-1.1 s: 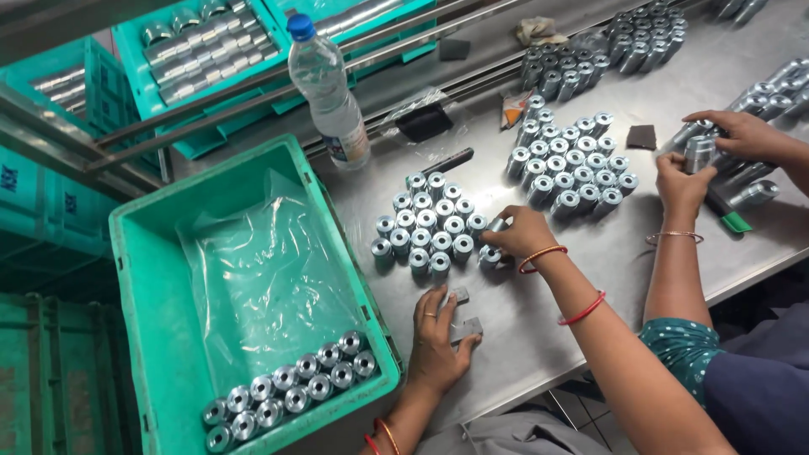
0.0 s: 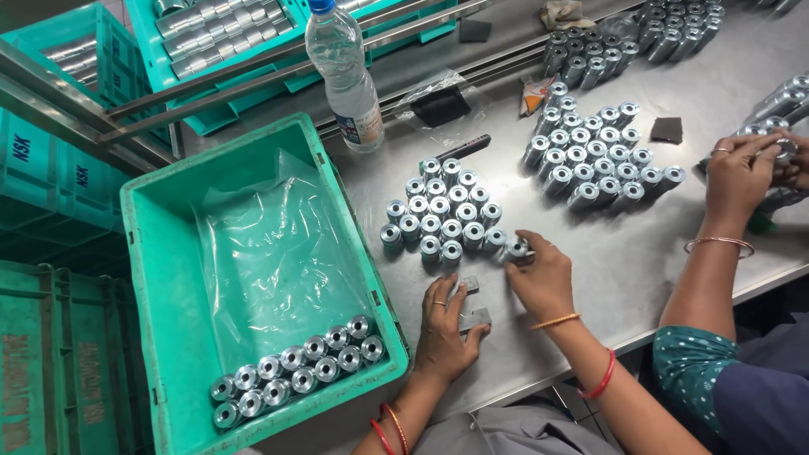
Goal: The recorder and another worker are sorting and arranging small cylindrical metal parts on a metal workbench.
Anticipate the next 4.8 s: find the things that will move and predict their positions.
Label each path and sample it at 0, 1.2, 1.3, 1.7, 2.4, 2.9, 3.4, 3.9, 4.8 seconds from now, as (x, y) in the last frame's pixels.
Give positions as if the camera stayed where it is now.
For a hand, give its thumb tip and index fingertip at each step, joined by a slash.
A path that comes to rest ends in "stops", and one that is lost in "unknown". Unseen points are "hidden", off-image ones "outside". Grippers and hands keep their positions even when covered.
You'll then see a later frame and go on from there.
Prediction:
cylindrical metal part: (518, 250) (538, 246) (533, 226) (523, 226) (523, 226) (523, 226) (523, 226) (523, 226) (517, 222)
small bunch of metal cylinders: (555, 107) (555, 107) (555, 107) (555, 107) (545, 116) (525, 159) (541, 213) (546, 241) (571, 239)
right hand: (514, 265)/(521, 235) (526, 254)/(538, 234) (532, 239)/(537, 213) (559, 143)/(559, 130) (536, 131)/(540, 120) (522, 186)/(515, 164) (545, 223)/(534, 218) (542, 270)/(538, 242) (508, 233)/(526, 214)

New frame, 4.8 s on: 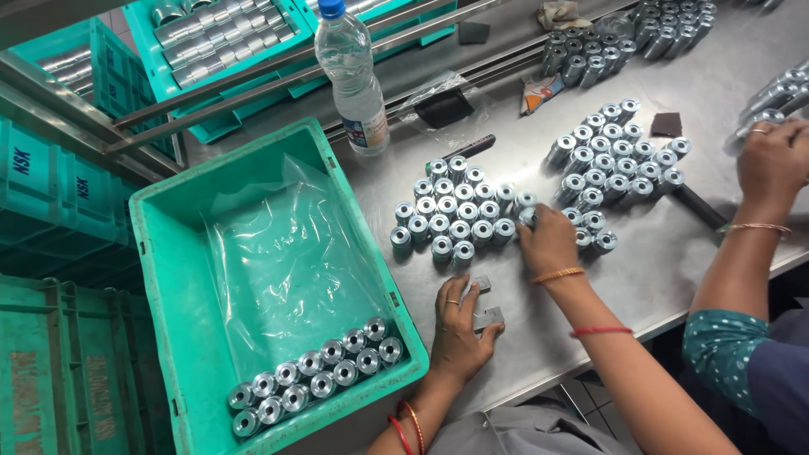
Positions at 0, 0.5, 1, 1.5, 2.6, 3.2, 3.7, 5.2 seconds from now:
cylindrical metal part: (527, 217) (519, 175) (519, 175) (519, 175) (519, 175) (519, 175) (519, 175) hidden
cylindrical metal part: (602, 244) (602, 244) (503, 295) (502, 233) hidden hidden hidden hidden
handful of metal cylinders: hidden hidden (449, 251) (449, 251) (442, 240) (300, 294) (320, 320) (299, 353)
handful of metal cylinders: hidden hidden hidden (491, 229) (501, 241) (518, 236) (416, 251) (352, 327)
left hand: (499, 328)/(476, 285) (500, 328)/(477, 286) (498, 328)/(477, 287) (485, 268)/(434, 236) (463, 262)/(443, 249) (317, 310)/(309, 284) (313, 336)/(318, 313) (316, 268)/(315, 251)
right hand: (519, 228)/(536, 209) (591, 263)/(609, 230) (499, 299)/(508, 276) (491, 254)/(494, 207) (499, 259)/(500, 223) (508, 248)/(516, 220) (408, 279)/(393, 245) (492, 226)/(500, 175)

